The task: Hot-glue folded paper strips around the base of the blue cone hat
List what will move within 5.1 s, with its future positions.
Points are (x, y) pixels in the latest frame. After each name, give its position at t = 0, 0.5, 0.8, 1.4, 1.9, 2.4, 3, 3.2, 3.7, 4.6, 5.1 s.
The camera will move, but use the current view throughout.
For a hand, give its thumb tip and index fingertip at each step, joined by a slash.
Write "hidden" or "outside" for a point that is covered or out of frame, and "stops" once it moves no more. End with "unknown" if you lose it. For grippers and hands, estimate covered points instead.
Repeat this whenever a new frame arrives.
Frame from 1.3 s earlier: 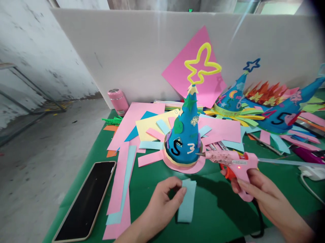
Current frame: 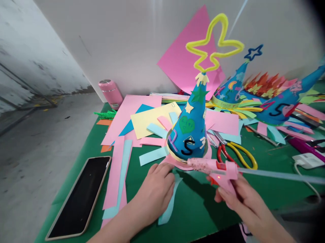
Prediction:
pink hot glue gun: (221, 171) (207, 178) (207, 179) (208, 179) (209, 179) (211, 181) (216, 182) (217, 183) (241, 179) (245, 145) (245, 145)
folded light blue paper strip: (169, 206) (169, 206) (169, 206) (169, 206) (169, 206) (169, 206) (169, 206) (169, 206) (169, 206) (169, 206) (178, 201)
left hand: (173, 183)/(175, 188) (172, 178)/(174, 183) (172, 178)/(174, 183) (172, 176)/(176, 179) (172, 177)/(173, 183) (172, 177)/(174, 182) (172, 176)/(173, 183) (172, 176)/(174, 183) (172, 177)/(174, 183) (171, 176)/(172, 182) (179, 175)/(170, 186)
right hand: (223, 191)/(214, 182) (206, 196)/(204, 180) (205, 192)/(202, 177) (205, 194)/(203, 184) (208, 197)/(206, 189) (214, 205)/(211, 191) unknown

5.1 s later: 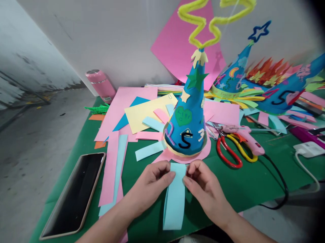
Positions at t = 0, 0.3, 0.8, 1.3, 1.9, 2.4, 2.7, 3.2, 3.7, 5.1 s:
folded light blue paper strip: (175, 196) (176, 188) (178, 192) (178, 193) (203, 148) (191, 180) (177, 180) (177, 172) (174, 179) (175, 185)
left hand: (176, 170)/(166, 181) (177, 170)/(169, 180) (177, 170)/(170, 180) (177, 173)/(173, 183) (170, 178)/(168, 163) (166, 169)/(170, 164) (166, 159)/(172, 162) (174, 168)/(175, 171) (174, 169)/(167, 180) (168, 164)/(173, 163)
right hand: (187, 177)/(192, 178) (184, 172)/(191, 175) (185, 174)/(189, 174) (183, 174)/(191, 184) (212, 140)/(214, 143) (198, 164)/(203, 170) (183, 166)/(185, 171) (184, 164)/(188, 171) (189, 168)/(188, 168) (188, 173)/(178, 172)

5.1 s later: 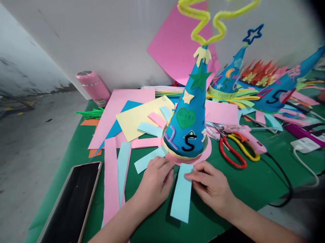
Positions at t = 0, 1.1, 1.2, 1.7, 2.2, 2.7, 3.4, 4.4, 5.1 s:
folded light blue paper strip: (182, 192) (177, 184) (178, 184) (181, 184) (181, 185) (182, 185) (181, 186) (185, 189) (186, 190)
right hand: (195, 179)/(185, 178) (187, 170)/(179, 172) (188, 171)/(180, 172) (191, 173)/(182, 171) (194, 173)/(182, 165) (191, 173)/(182, 167) (191, 171)/(183, 165) (192, 172)/(184, 168) (194, 174)/(185, 167)

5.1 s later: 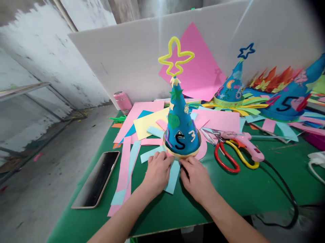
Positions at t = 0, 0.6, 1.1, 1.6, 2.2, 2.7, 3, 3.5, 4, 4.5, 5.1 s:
blue cone hat with yellow star topper: (180, 124) (180, 124) (180, 124) (180, 124) (178, 125) (177, 125) (178, 122) (178, 121) (178, 122) (188, 89) (173, 122)
folded light blue paper strip: (173, 178) (172, 178) (172, 178) (170, 176) (170, 176) (173, 174) (174, 173) (174, 172) (170, 174) (156, 170) (148, 160)
left hand: (168, 163)/(175, 160) (170, 165)/(177, 164) (170, 166)/(178, 162) (165, 161)/(173, 158) (157, 158)/(162, 156) (184, 179)/(182, 165) (184, 176)/(182, 164) (184, 176)/(182, 163) (169, 162)/(170, 162) (119, 148)/(124, 143) (119, 147)/(117, 142)
right hand: (183, 168)/(178, 163) (182, 168)/(177, 162) (183, 168)/(177, 161) (198, 156)/(198, 145) (176, 133)/(190, 102) (176, 133)/(188, 104) (178, 133)/(190, 105) (178, 132)/(190, 106) (177, 133)/(190, 105) (186, 105)/(205, 65) (165, 126)/(189, 105)

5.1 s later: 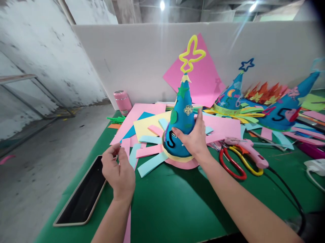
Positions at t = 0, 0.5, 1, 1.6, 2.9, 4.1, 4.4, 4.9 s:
pink paper strip: (125, 146) (125, 146) (125, 159) (124, 163) hidden (186, 182) (182, 182) (196, 165)
left hand: (122, 149)/(119, 144) (125, 149)/(124, 146) (133, 175)/(126, 172) (127, 186)/(123, 169) unknown
right hand: (174, 128)/(198, 108) (216, 150)/(221, 134) (218, 158)/(221, 143) (214, 159)/(215, 145) (207, 174)/(196, 171) (195, 189)/(182, 175) (199, 195)/(190, 171) (208, 160)/(206, 152)

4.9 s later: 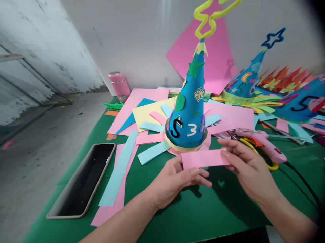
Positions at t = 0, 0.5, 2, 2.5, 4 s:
pink paper strip: (206, 159) (199, 179) (205, 181) (199, 186) (202, 155)
left hand: (202, 170)/(206, 164) (197, 164)/(192, 173) (193, 161)/(195, 176) (195, 162)/(195, 176) (198, 168)/(193, 175)
right hand: (220, 153)/(216, 144) (207, 170)/(204, 169) (195, 156)/(200, 164) (196, 159)/(203, 167) (215, 140)/(219, 151)

